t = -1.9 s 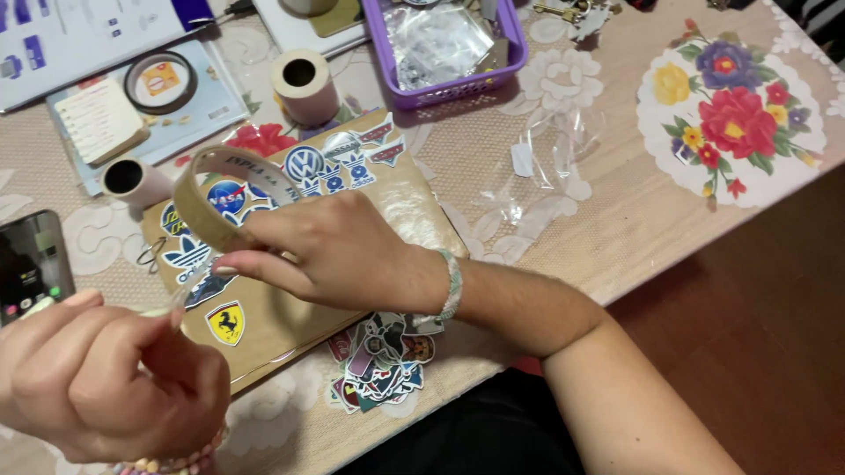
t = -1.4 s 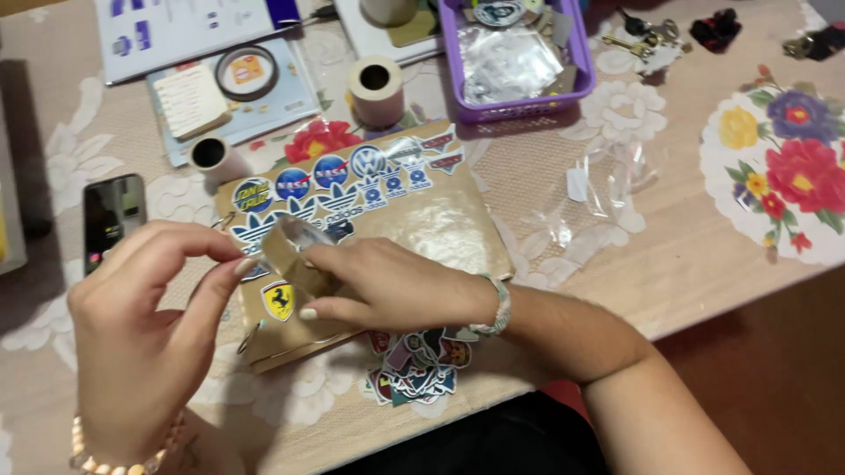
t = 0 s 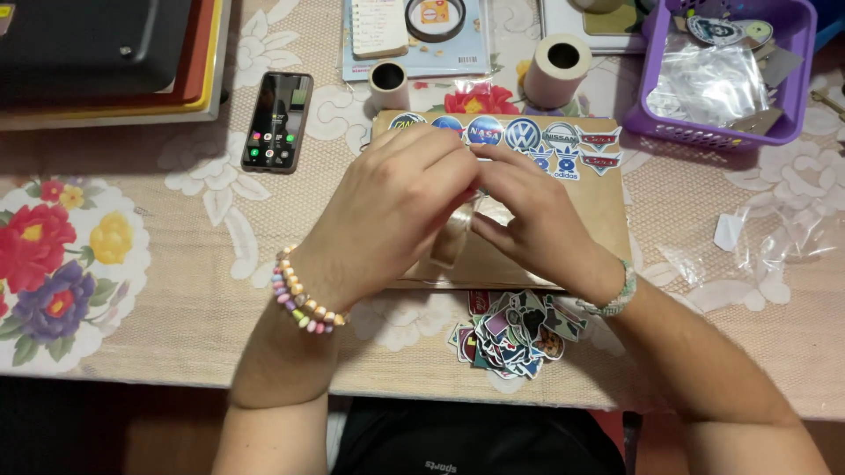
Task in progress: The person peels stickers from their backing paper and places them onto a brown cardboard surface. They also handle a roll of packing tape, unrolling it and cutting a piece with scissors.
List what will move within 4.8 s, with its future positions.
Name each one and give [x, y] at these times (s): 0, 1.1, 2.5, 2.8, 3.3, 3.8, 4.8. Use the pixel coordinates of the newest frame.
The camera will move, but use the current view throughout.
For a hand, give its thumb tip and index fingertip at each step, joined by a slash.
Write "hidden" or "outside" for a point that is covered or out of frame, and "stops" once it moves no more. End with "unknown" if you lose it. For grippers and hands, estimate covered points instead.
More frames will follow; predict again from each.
roll of clear packing tape: [453, 235] hidden [532, 223] [534, 192] [503, 230] [522, 209] [506, 217]
left hand: [455, 189]/[457, 189] [495, 179]/[489, 188] [548, 209]/[546, 200] [551, 214]/[548, 206] [519, 189]/[518, 194] [522, 196]/[506, 201] [506, 185]/[507, 188]
right hand: [467, 206]/[466, 187] [497, 225]/[511, 189] [506, 227]/[519, 196] [518, 222]/[531, 192] [499, 247]/[520, 199] [587, 233]/[592, 224] unknown

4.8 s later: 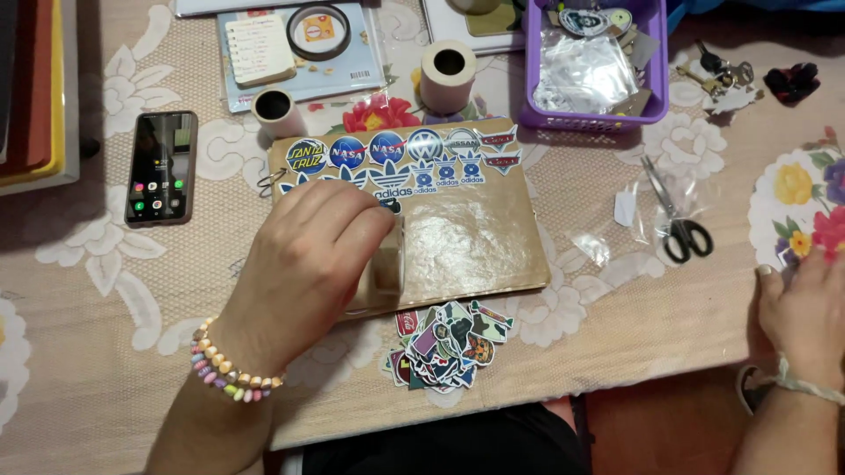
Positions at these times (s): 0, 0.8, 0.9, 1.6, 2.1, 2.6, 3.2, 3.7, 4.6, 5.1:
roll of clear packing tape: [385, 257] [411, 281] [414, 289] [432, 274] [407, 285] [393, 291] [399, 285] [403, 284] [414, 276] [415, 275]
black-handled scissors: [675, 218] [669, 239] [667, 249] [735, 282] [459, 390] [319, 422] [327, 390] [376, 365] [427, 330] [465, 318]
left hand: [379, 225]/[382, 227] [404, 237]/[410, 238] [411, 241]/[415, 242] [422, 245]/[425, 246] [414, 241]/[406, 253] [426, 231]/[415, 237] [426, 226]/[413, 233] [421, 237]/[425, 207] [425, 242]/[431, 153] [427, 231]/[434, 150]

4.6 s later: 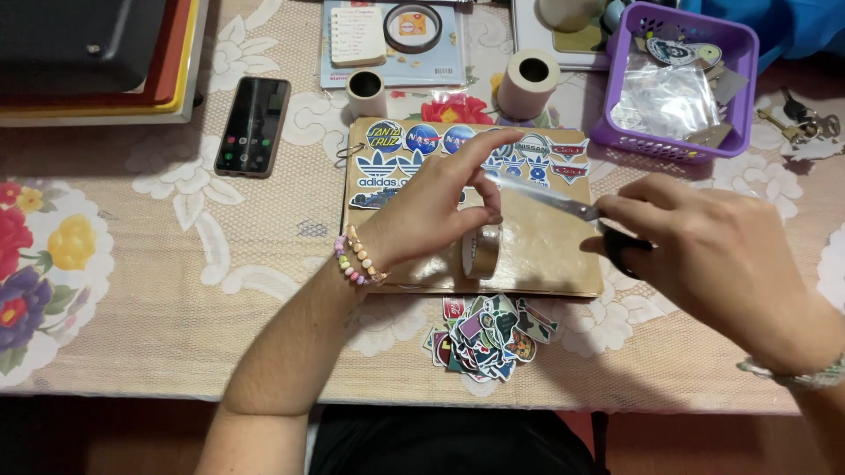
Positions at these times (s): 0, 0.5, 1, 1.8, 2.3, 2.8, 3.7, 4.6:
roll of clear packing tape: [481, 247] [483, 246] [483, 237] [478, 234] [477, 231] [484, 231] [476, 229] [487, 227]
black-handled scissors: [586, 212] [585, 233] [572, 224] [568, 219] [603, 216] [569, 233] [563, 228] [556, 165]
left hand: [496, 218]/[522, 132] [500, 207]/[526, 128] [493, 197]/[525, 125] [488, 208]/[523, 135] [488, 203]/[518, 128] [485, 197]/[520, 127] [482, 202]/[521, 131] [482, 213]/[524, 129]
right hand: [594, 249]/[604, 218] [601, 275]/[587, 234] [591, 260]/[569, 226] [603, 248]/[574, 216] [613, 255]/[610, 216] [587, 263]/[573, 234] [578, 256]/[567, 230] [512, 190]/[537, 188]

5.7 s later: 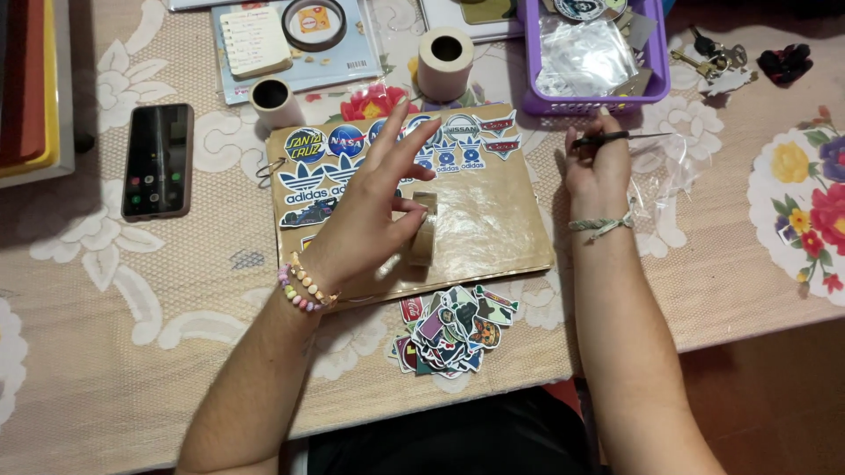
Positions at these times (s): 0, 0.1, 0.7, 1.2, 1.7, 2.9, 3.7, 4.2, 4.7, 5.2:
black-handled scissors: [617, 136] [624, 134] [625, 125] [611, 131] [501, 114] [650, 128] [650, 125] [656, 122] [500, 120] [482, 126]
left hand: [415, 212]/[437, 123] [416, 213]/[440, 124] [415, 216]/[438, 124] [418, 211]/[438, 118] [423, 215]/[430, 105] [421, 213]/[430, 106] [422, 210]/[429, 108] [421, 209]/[429, 105] [418, 215]/[442, 132] [418, 216]/[441, 126]
right hand: [599, 108]/[606, 121] [606, 105]/[611, 119] [607, 97]/[610, 109] [558, 126]/[585, 135] [449, 153]/[477, 140] [634, 97]/[637, 113] [639, 96]/[639, 107] [631, 103]/[636, 106] [459, 146]/[481, 145] [461, 123]/[474, 131]

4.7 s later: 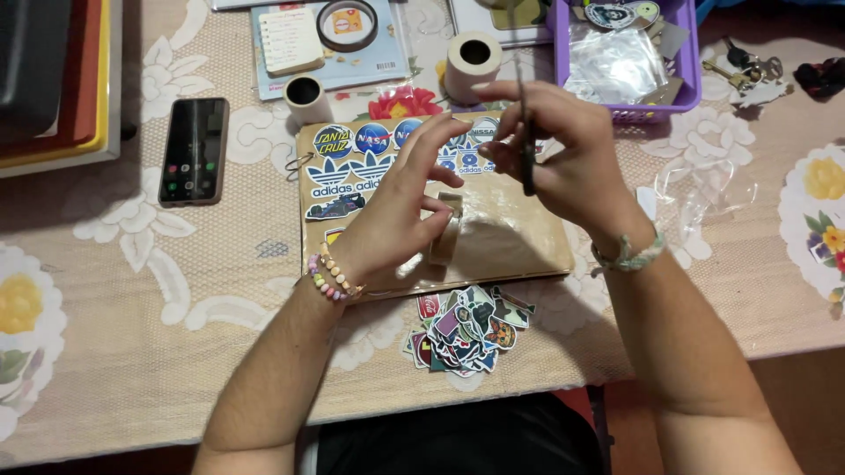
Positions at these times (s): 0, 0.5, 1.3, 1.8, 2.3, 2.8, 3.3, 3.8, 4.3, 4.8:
black-handled scissors: [526, 119] [507, 124] [611, 129] [614, 134] [600, 135] [599, 133] [617, 161] [490, 193] [468, 184] [455, 192]
left hand: [438, 211]/[467, 129] [438, 212]/[466, 123] [431, 213]/[443, 102] [429, 213]/[440, 102] [432, 215]/[443, 103] [429, 217]/[444, 107] [429, 212]/[444, 105] [439, 208]/[444, 109] [446, 209]/[463, 171] [424, 216]/[456, 180]
right hand: [483, 144]/[505, 143] [486, 122]/[498, 129] [588, 113]/[602, 118] [593, 106]/[601, 119] [579, 114]/[594, 130] [583, 106]/[593, 123] [582, 141]/[592, 156] [449, 213]/[466, 208] [445, 206]/[458, 205] [438, 208]/[451, 213]

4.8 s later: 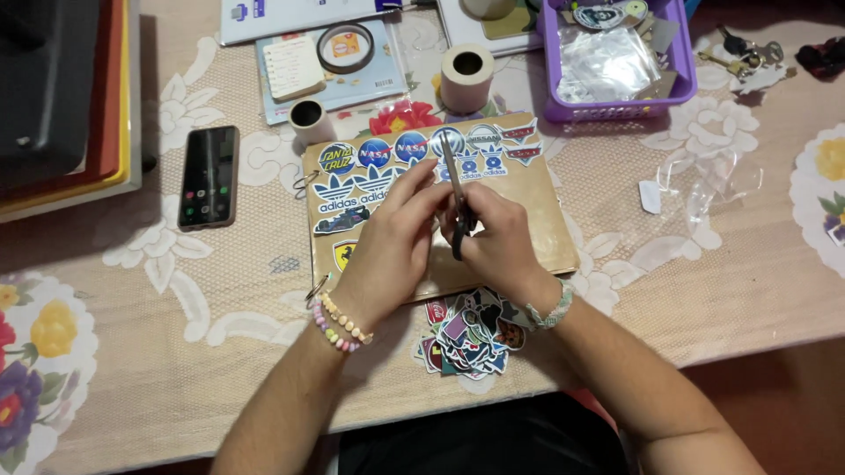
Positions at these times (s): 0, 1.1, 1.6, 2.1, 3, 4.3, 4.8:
roll of clear packing tape: [445, 222] [435, 228] [445, 235] [453, 261] [449, 254] [454, 249] [455, 245]
black-handled scissors: [457, 198] [456, 225] [476, 219] [550, 233] [552, 227] [585, 220] [564, 224]
left hand: [428, 223]/[456, 186] [420, 199]/[423, 195] [444, 201]/[441, 204] [456, 203]/[448, 205] [465, 207]/[459, 206] [460, 214]/[453, 125] [457, 207]/[455, 122]
right hand: [441, 214]/[453, 218] [430, 251]/[455, 246] [432, 237]/[459, 239] [530, 278]/[543, 245] [572, 275]/[562, 233] [593, 265]/[592, 217] [582, 265]/[572, 226]

